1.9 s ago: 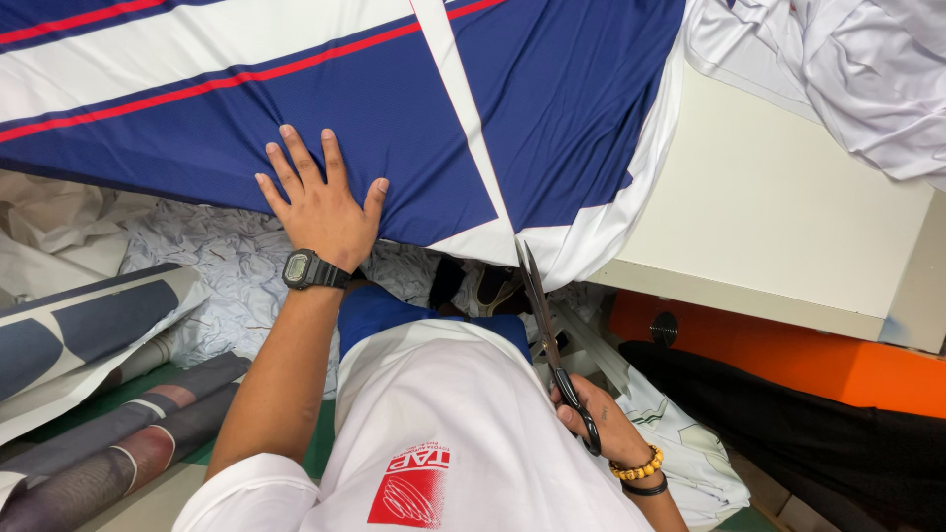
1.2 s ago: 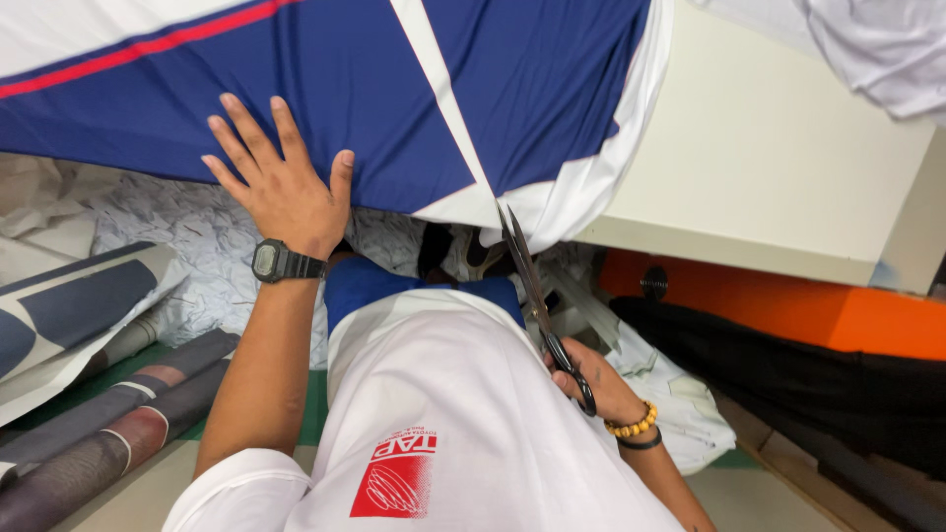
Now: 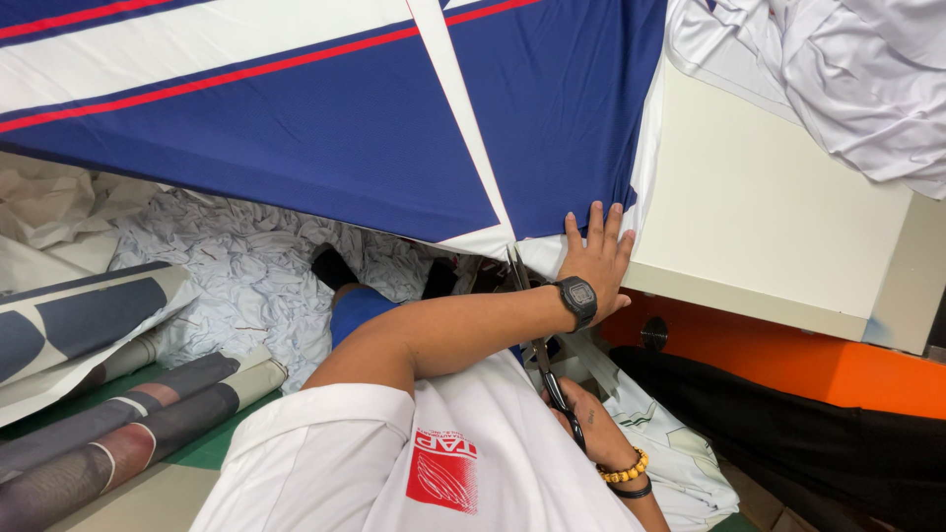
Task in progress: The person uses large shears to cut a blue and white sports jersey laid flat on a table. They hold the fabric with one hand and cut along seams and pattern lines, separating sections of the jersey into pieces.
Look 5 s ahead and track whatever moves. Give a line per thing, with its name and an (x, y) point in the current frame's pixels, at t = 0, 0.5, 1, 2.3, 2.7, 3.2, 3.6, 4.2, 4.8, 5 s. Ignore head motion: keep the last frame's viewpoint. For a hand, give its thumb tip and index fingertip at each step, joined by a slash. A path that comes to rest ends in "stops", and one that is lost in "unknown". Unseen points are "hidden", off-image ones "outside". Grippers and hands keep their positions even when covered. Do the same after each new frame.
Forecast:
large black shears: (541, 352) (523, 305) (519, 352) (507, 332) (510, 332) (508, 330) (495, 298) (493, 296) (493, 295) (485, 270)
blue and white jersey fabric with red stripes: (399, 103) (402, 133) (396, 164) (421, 161) stops
left hand: (628, 299)/(628, 231) (602, 396)/(622, 348) (414, 223)/(399, 195) (424, 226)/(404, 196) stops
right hand: (542, 411)/(548, 402) (537, 422)/(534, 403) (520, 418)/(528, 411) (501, 393)/(516, 391) (502, 394)/(525, 399) (501, 392)/(520, 396) (493, 358)/(506, 364) (490, 353)/(507, 363) (493, 348)/(507, 362) (485, 325)/(500, 342)

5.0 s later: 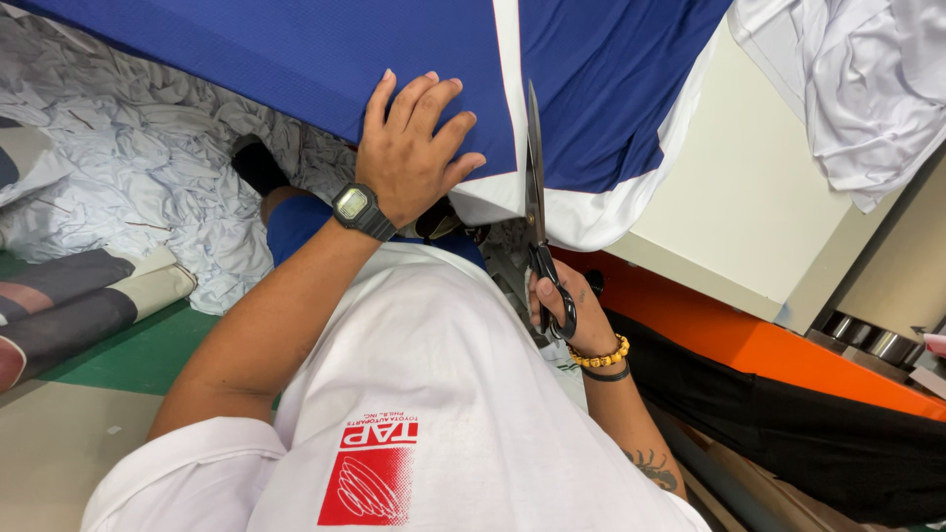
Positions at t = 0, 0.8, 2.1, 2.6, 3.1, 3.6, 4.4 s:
large black shears: (537, 219) (533, 209) (538, 178) (536, 142) (532, 142) (537, 119) (538, 76)
left hand: (479, 162)/(467, 119) (482, 163)/(471, 118) (442, 86)/(400, 6) (443, 82)/outside (444, 81)/outside (465, 32)/outside (466, 29)/outside
right hand: (541, 282)/(532, 294) (527, 267)/(530, 286) (533, 233)/(533, 258) (548, 191)/(531, 219) (529, 195)/(528, 223) (543, 166)/(532, 202) (542, 121)/(533, 165)

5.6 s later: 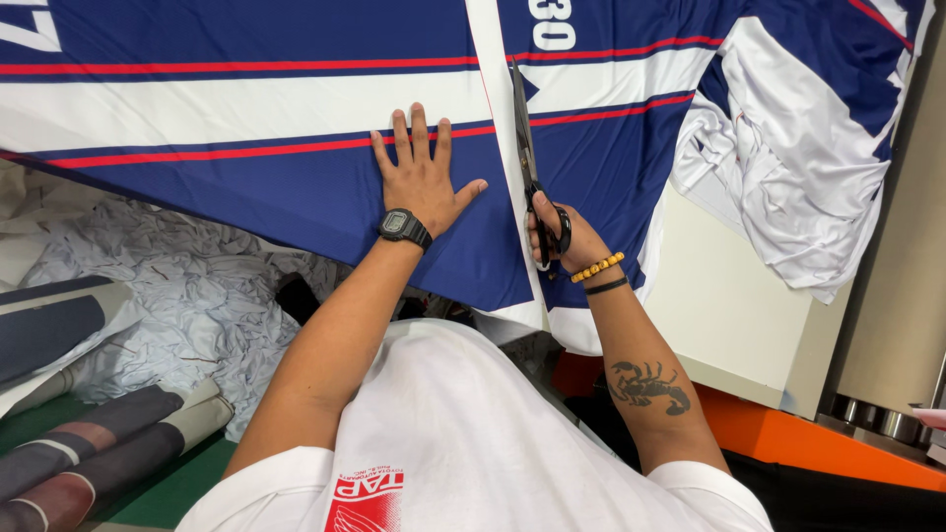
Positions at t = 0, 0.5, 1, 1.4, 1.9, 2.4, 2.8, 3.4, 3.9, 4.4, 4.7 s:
large black shears: (528, 166) (522, 153) (521, 128) (521, 108) (517, 89) (517, 63) (515, 34) (512, 6) outside outside outside
left hand: (482, 186)/(443, 118) (485, 184)/(445, 116) (443, 98)/(397, 31) (444, 98)/(398, 31) (444, 94)/(398, 28) (443, 90)/(398, 24) (445, 88)/(399, 20) (444, 85)/(398, 15) stops
right hand: (539, 193)/(531, 226) (528, 181)/(530, 213) (532, 155)/(524, 191) (534, 136)/(524, 176) (527, 115)/(520, 156) (521, 87)/(520, 133) (526, 56)/(518, 108) (524, 22)/(517, 80) outside/(517, 60) outside/(515, 42) outside/(515, 39)

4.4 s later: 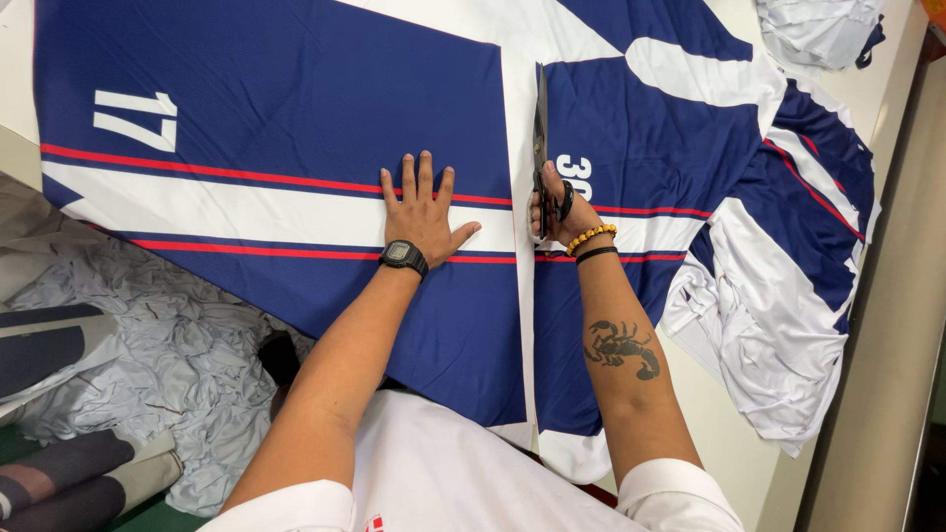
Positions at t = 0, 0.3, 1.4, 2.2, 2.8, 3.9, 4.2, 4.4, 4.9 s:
large black shears: (541, 151) (541, 152) (538, 132) (546, 219) (613, 348) (628, 321) (630, 313) (652, 231) (654, 72)
blue and white jersey fabric with red stripes: (466, 103) (466, 103) (466, 103) (466, 103) (520, 201) (546, 106) (497, 53) outside (510, 44)
left hand: (477, 225)/(448, 168) (479, 224)/(449, 168) (479, 224)/(449, 167) (475, 213)/(446, 160) (445, 263)/(410, 220) (433, 168)/(423, 126) outside outside (355, 182)/(363, 177)
right hand: (549, 159)/(539, 201) (542, 161)/(540, 198) (548, 132)/(540, 174) (550, 240)/(547, 267) (596, 389)/(624, 385) (598, 330)/(625, 327) (589, 290)/(617, 289) (609, 250)/(634, 248) (638, 92)/(671, 75)

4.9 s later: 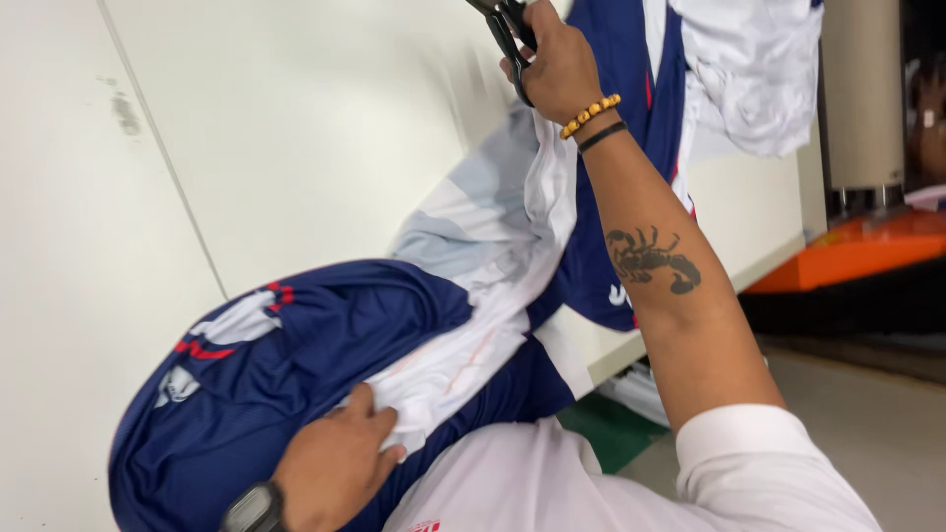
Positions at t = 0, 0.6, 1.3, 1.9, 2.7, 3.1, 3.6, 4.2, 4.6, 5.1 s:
large black shears: (503, 27) (544, 154) (631, 121) (628, 264) (640, 300) (654, 323) (628, 293) (655, 396) (629, 426) (564, 387)
blue and white jersey fabric with red stripes: (429, 325) (453, 330) (470, 340) (482, 346) (457, 346) (443, 342) (454, 361) (461, 364) (480, 361) (466, 347)
left hand: (396, 453)/(387, 427) (447, 524)/(463, 490) unknown
right hand: (501, 60)/(524, 20) (567, 225)/(582, 205) (599, 200)/(625, 163) (631, 302)/(656, 283) (645, 341)/(670, 313) (658, 375)/(668, 345) (630, 333)/(655, 304) (687, 457)/(654, 426) (664, 465)/(656, 451) (597, 434)/(590, 420)

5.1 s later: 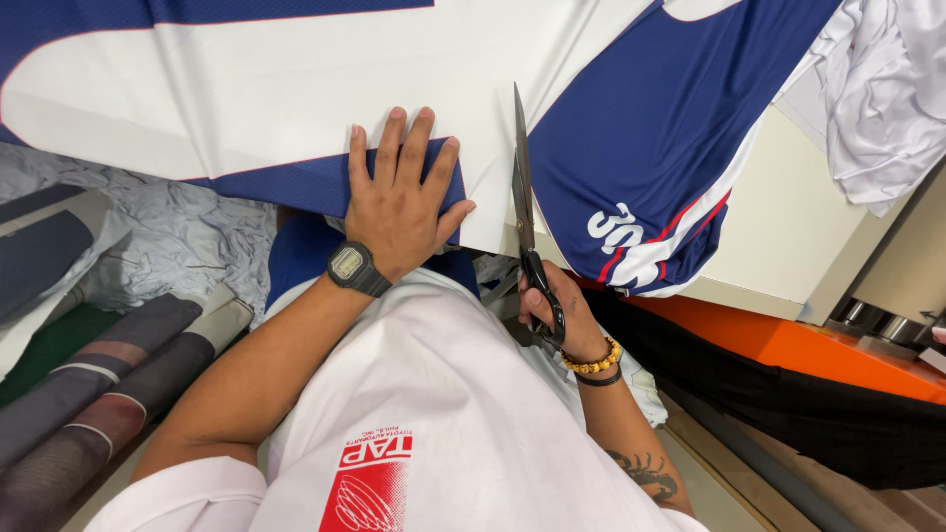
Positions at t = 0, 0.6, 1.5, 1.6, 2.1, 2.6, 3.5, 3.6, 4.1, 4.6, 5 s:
large black shears: (525, 225) (524, 217) (512, 189) (510, 186) (518, 156) (521, 150) (524, 122) (526, 123) (525, 125) (680, 60) (687, 139)
blue and white jersey fabric with red stripes: (451, 81) (451, 81) (451, 81) (451, 81) (451, 81) (451, 81) (451, 81) (451, 81) (451, 81) (418, 22) outside
left hand: (469, 209)/(453, 142) (470, 205)/(451, 140) (465, 210)/(442, 131) (465, 208)/(440, 124) (451, 189)/(423, 97) (435, 173)/(406, 83) (433, 172)/(403, 81) (433, 173)/(403, 81) (434, 172)/(401, 80) (361, 72)/outside (327, 70)/outside
right hand: (526, 294)/(522, 290) (526, 287)/(522, 285) (510, 253)/(514, 265) (516, 248)/(511, 261) (511, 219)/(514, 241) (526, 206)/(517, 232) (529, 176)/(526, 206) (527, 177)/(527, 206) (523, 186)/(531, 213) (636, 128)/(695, 108) (646, 195)/(707, 178)

